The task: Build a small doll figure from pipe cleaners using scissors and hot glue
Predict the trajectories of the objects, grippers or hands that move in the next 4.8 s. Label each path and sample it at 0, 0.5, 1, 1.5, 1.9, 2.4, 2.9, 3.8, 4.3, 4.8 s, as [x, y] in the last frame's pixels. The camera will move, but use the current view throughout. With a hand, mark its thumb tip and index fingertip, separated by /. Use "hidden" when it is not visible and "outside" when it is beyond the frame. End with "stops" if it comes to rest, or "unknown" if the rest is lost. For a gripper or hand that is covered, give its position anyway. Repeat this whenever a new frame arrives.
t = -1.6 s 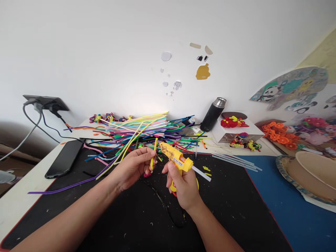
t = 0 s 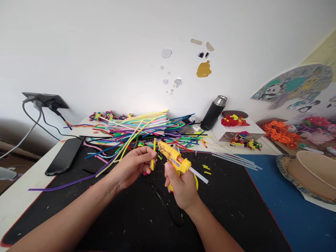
yellow hot glue gun: [174, 158] [174, 159] [175, 159] [175, 159] [173, 159] [173, 160] [172, 160] [170, 161] [179, 154] [203, 168]
short yellow pipe cleaner: [154, 154] [154, 154] [153, 153] [153, 153] [152, 153] [153, 153] [152, 152] [151, 151] [144, 146] [145, 148]
left hand: [159, 153]/[153, 158] [159, 153]/[153, 158] [158, 152]/[153, 157] [158, 153]/[153, 157] [158, 153]/[152, 157] [158, 152]/[152, 157] [157, 152]/[151, 156] [157, 151]/[151, 156] [150, 146]/[143, 155] [150, 147]/[145, 153]
right hand: [167, 161]/[163, 176] [166, 162]/[165, 180] [167, 162]/[163, 177] [166, 161]/[166, 179] [164, 163]/[167, 181] [164, 163]/[167, 184] [163, 164]/[166, 185] [161, 166]/[164, 183] [170, 155]/[163, 162] [205, 161]/[192, 169]

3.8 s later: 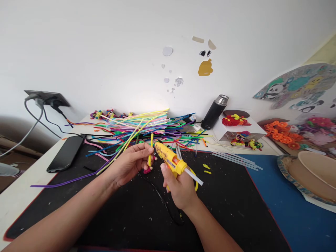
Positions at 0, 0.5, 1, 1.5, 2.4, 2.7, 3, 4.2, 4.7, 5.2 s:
yellow hot glue gun: [170, 160] [179, 153] [203, 167] [204, 171] [202, 176] stops
short yellow pipe cleaner: [151, 149] [145, 144] [145, 146] [155, 154] [160, 154] [160, 153] [158, 150] [158, 153] [162, 159] [169, 158]
left hand: [157, 150]/[152, 154] [151, 145]/[144, 153] [151, 146]/[146, 151] [160, 155]/[154, 159] [155, 156]/[153, 160] [154, 155]/[153, 160] [152, 154]/[151, 160] [159, 163]/[153, 172] [158, 161]/[153, 171] [146, 164]/[147, 165]
right hand: [161, 164]/[164, 181] [171, 153]/[163, 160] [205, 160]/[192, 168] [202, 167]/[198, 184] [158, 157]/[159, 161] [156, 154]/[159, 159] [154, 151]/[157, 156] [159, 156]/[159, 161] [162, 154]/[163, 159] [168, 152]/[169, 157]

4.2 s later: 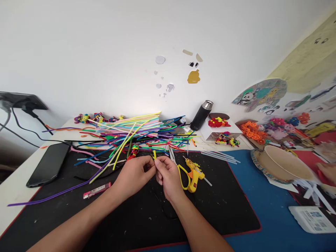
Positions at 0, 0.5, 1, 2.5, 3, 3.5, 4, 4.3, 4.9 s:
short yellow pipe cleaner: [155, 156] [159, 161] [165, 160] [153, 168] stops
small pink pipe cleaner doll: hidden hidden [144, 173] [149, 159] [149, 161] stops
left hand: [156, 165]/[151, 174] [155, 164]/[151, 173] [142, 168]/[143, 168] [152, 160]/[150, 159] [153, 161]/[151, 160] [154, 162]/[151, 162] [154, 158]/[151, 163] stops
right hand: [156, 159]/[155, 163] [159, 157]/[159, 161] [165, 155]/[165, 158] [151, 166]/[154, 171] stops

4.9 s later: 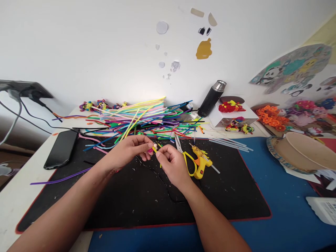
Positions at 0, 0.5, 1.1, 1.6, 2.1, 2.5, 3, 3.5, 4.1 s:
short yellow pipe cleaner: [156, 152] [156, 152] [154, 153] [154, 152] [155, 153] [155, 152] [157, 155] [158, 158] [157, 160]
right hand: [156, 152]/[159, 158] [157, 152]/[159, 158] [155, 153]/[158, 159] [156, 151]/[155, 151] [155, 151]/[155, 150] [154, 152]/[155, 154] [155, 152]/[156, 158] stops

